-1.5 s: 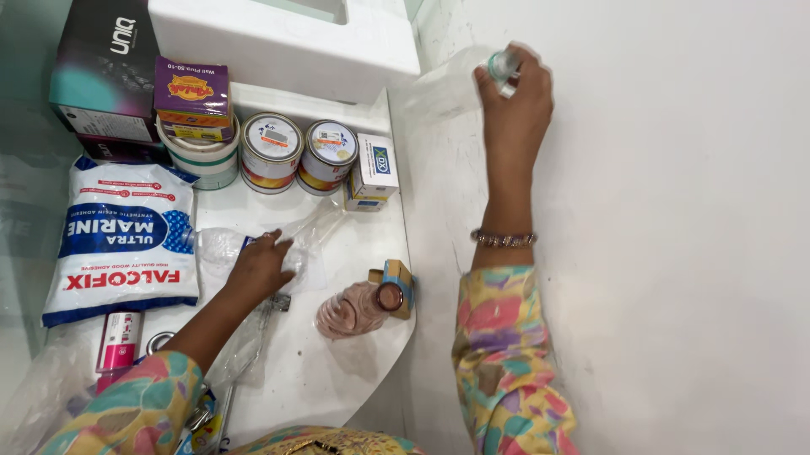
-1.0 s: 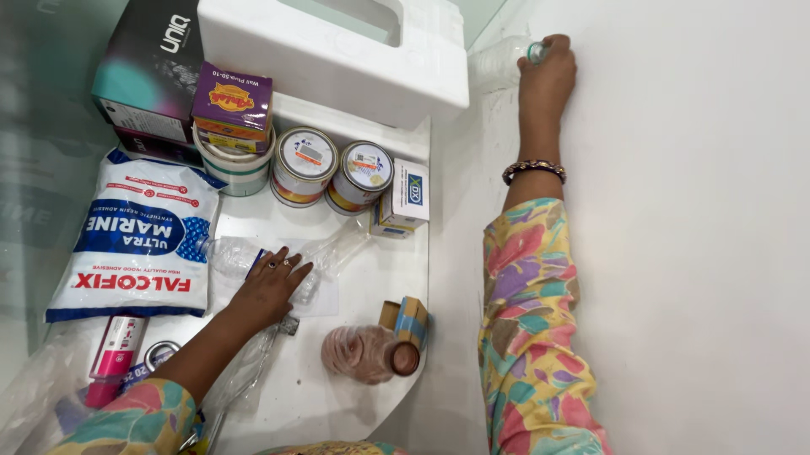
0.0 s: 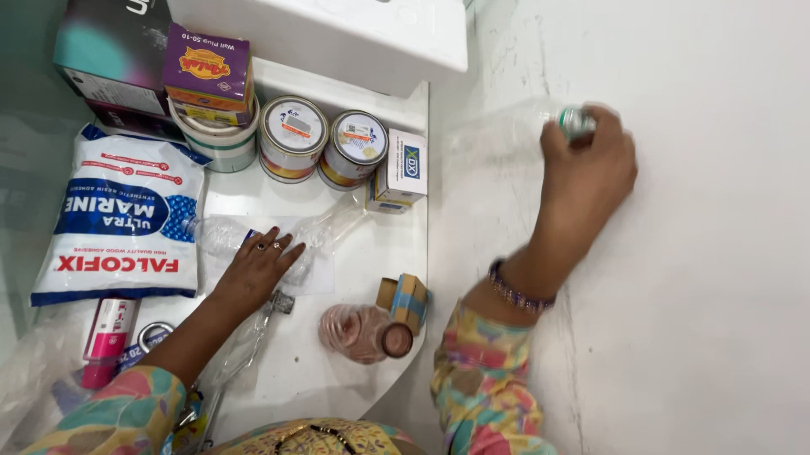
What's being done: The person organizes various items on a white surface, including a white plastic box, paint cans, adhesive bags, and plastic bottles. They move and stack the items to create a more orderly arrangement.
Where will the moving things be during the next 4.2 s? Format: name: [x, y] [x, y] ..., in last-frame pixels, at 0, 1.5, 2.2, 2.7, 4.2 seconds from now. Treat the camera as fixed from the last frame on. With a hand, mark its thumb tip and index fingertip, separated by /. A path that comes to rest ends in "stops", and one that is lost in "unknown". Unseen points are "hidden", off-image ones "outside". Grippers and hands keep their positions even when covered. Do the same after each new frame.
clear bottle with green neck ring: [513, 131] [479, 230] stops
pink bottle with brown cap: [362, 332] [362, 332] [419, 265] [418, 252] [426, 224]
small cardboard box with blue tape: [405, 301] [405, 301] [405, 301] [405, 301] [333, 285]
left hand: [268, 269]/[299, 242] [312, 348]/[308, 280] [312, 317]/[329, 278] [295, 317]/[312, 276] [315, 310]/[293, 263]
right hand: [549, 134]/[577, 121] [398, 356]/[396, 296] [441, 279]/[467, 253] [442, 253]/[467, 225] [359, 329]/[380, 288]

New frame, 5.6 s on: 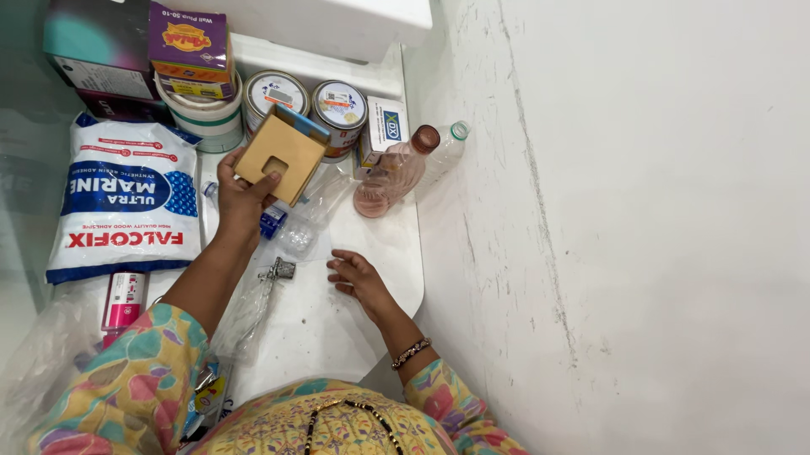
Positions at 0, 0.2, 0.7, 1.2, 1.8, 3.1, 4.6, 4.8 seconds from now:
small cardboard box with blue tape: [282, 154] [295, 162] [298, 247] [264, 224] [286, 187] [385, 116] [386, 147] [386, 147]
small water bottle with blue label: [268, 221] [268, 221] [268, 221] [268, 221] [268, 221] [268, 221] [340, 220] [432, 260]
left hand: [278, 173]/[244, 149] [282, 182]/[258, 152] [258, 244]/[271, 238] [259, 245]/[243, 219] [283, 222]/[258, 195] [380, 129]/[366, 124] [225, 297]/[227, 269] [232, 302]/[233, 276]
right hand: [336, 263]/[332, 254] [335, 250]/[346, 224] [341, 235]/[313, 243] [308, 247]/[308, 228] [330, 231]/[329, 217] [353, 264]/[346, 256] [330, 248]/[352, 223] [384, 265]/[413, 258]

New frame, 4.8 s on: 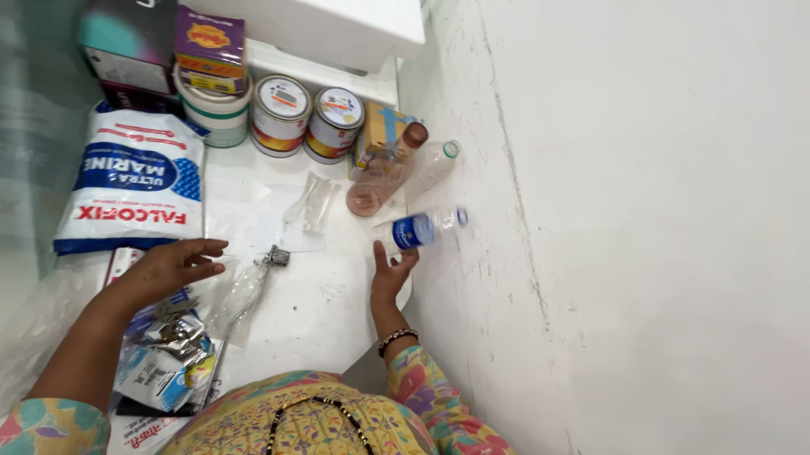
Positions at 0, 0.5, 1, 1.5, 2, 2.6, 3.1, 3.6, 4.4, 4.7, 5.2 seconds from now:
small water bottle with blue label: [418, 230] [405, 208] [409, 191] stops
metal crank handle with black grip: [232, 320] [232, 320] [232, 320] [225, 320] [242, 325] [277, 278] [339, 248] [258, 209] outside outside outside
long clear plastic sleeve: [239, 298] [239, 298] [238, 292] [205, 276] [215, 265] stops
left hand: [221, 268]/[224, 246] [246, 290]/[252, 267] [252, 284]/[227, 252] [219, 267]/[197, 255] [240, 305]/[227, 284] [248, 341]/[241, 316] [249, 324]/[243, 305] [249, 253]/[246, 236] outside outside outside
right hand: [374, 244]/[405, 239] [375, 220]/[412, 223] [374, 218]/[415, 224] [267, 270]/[276, 273] [263, 292]/[262, 308] [303, 242]/[304, 262] [365, 217]/[359, 227] [278, 166]/[269, 183] [286, 239]/[283, 241] [288, 240]/[286, 237] [283, 229]/[281, 227]

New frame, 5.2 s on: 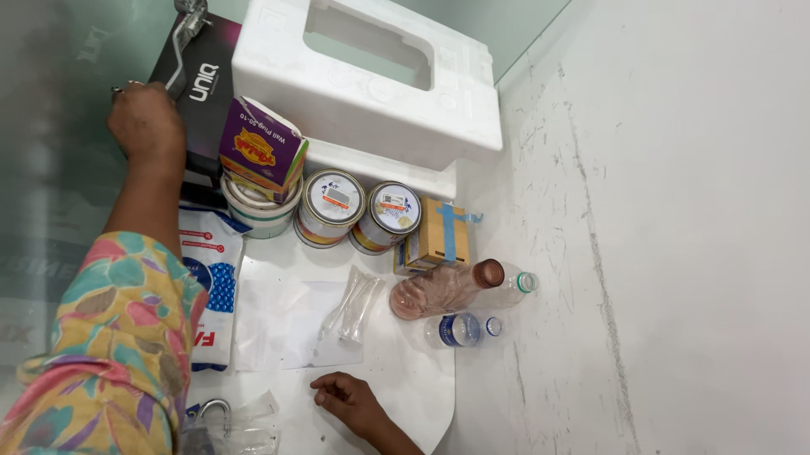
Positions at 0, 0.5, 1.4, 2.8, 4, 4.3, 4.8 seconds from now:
metal crank handle with black grip: [171, 82] [111, 287] stops
purple wall plug box: [262, 145] [261, 150] [253, 134] hidden [278, 182] stops
small pink spray can: outside outside outside outside [174, 419] [187, 403] [275, 411]
long clear plastic sleeve: [251, 427] [251, 427] [251, 427] outside [302, 442] outside outside
left hand: [159, 100]/[158, 101] [265, 192]/[211, 132] [283, 174]/[249, 111] outside outside/[147, 451] [170, 441]/[157, 423] [262, 452]/[259, 395]
right hand: [319, 396]/[316, 389] [302, 408]/[299, 400] [290, 441]/[289, 428] outside [327, 405]/[326, 358] [344, 449]/[332, 398] [266, 430]/[281, 385]

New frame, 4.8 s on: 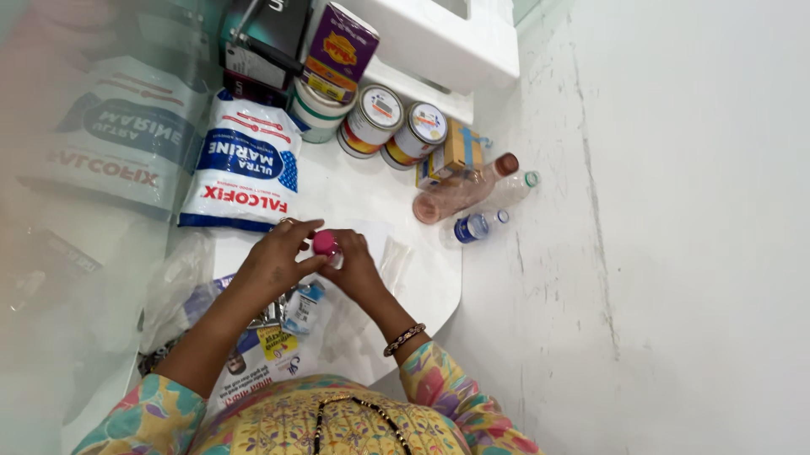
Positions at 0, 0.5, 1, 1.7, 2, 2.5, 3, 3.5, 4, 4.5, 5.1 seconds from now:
small pink spray can: [327, 245] [321, 147] [310, 140] [309, 159] stops
steel padlock with keys: [271, 310] [271, 310] [271, 310] [271, 310] [271, 310] [266, 290] [315, 293] [381, 277] [440, 278] [425, 274] [428, 264]
blue and silver foil packet: [302, 307] [302, 307] [302, 307] [302, 307] [302, 307] [339, 335] [333, 351] stops
left hand: [322, 262]/[317, 223] [254, 238]/[240, 215] [253, 238]/[243, 214] [235, 205]/[230, 185] [231, 226]/[226, 209] [278, 335]/[284, 297] [325, 327]/[316, 280] [317, 327]/[316, 288] [258, 331]/[250, 294] [253, 339]/[258, 292] [247, 320]/[257, 291]
right hand: [316, 264]/[328, 231] [309, 159]/[326, 139] [303, 158]/[315, 131] [221, 364]/[192, 338] [235, 340]/[211, 305] [344, 307]/[343, 297] [329, 300]/[321, 281] [388, 272]/[380, 270] [448, 273]/[439, 269] [429, 267]/[428, 267] [413, 277]/[432, 263]

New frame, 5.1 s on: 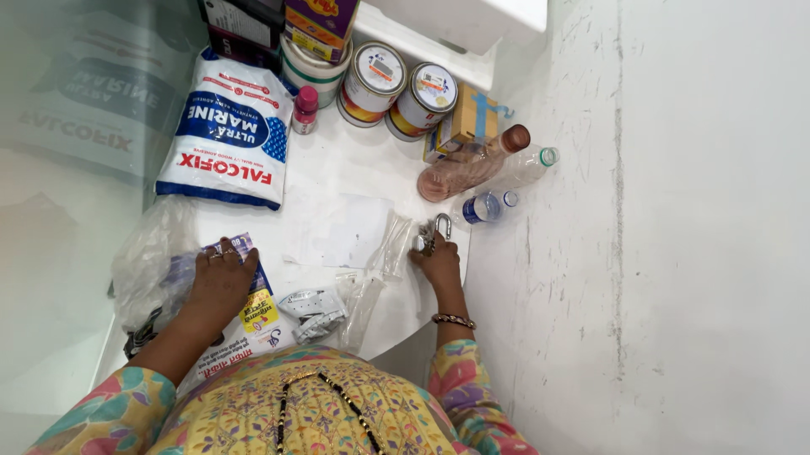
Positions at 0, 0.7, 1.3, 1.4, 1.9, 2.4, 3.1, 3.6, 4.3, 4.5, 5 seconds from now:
small water bottle with blue label: [483, 207] [483, 207] [453, 260] [458, 262] [487, 219] stops
blue and silver foil packet: [313, 312] [305, 306] [344, 267] [344, 267] [344, 267] [344, 267] [341, 263] [305, 215] [219, 269] [241, 269] [246, 279]
long clear plastic sleeve: [359, 310] [359, 310] [359, 310] [359, 310] [359, 310] [359, 310] [367, 293] [291, 166] [270, 244] [282, 253] [283, 260]
small clear plastic wrapper: [395, 245] [395, 245] [395, 245] [395, 245] [395, 245] [408, 230] [358, 225] [332, 226] [294, 227] [298, 223] [305, 230]
translucent plastic bag with black contents: [152, 265] [179, 266] [247, 275] [239, 279] [239, 274] [238, 270] [216, 271] [267, 248] [216, 262] [236, 248] [233, 249]
left hand: [239, 277]/[250, 248] [194, 311]/[211, 265] [249, 282]/[239, 232] [232, 286]/[231, 245] [222, 292]/[228, 258] [224, 288]/[228, 256] [218, 270]/[195, 274] [266, 243]/[268, 240] [216, 274]/[209, 253] [235, 277]/[217, 236] [230, 284]/[235, 255]
right hand: [415, 248]/[437, 234] [328, 335]/[304, 296] [413, 281]/[437, 256] [432, 290]/[468, 260] [497, 226]/[507, 197] [402, 251]/[419, 219] [361, 256]/[359, 232] [297, 219]/[311, 195] [334, 258]/[340, 215] [330, 250]/[329, 224] [415, 251]/[429, 225]

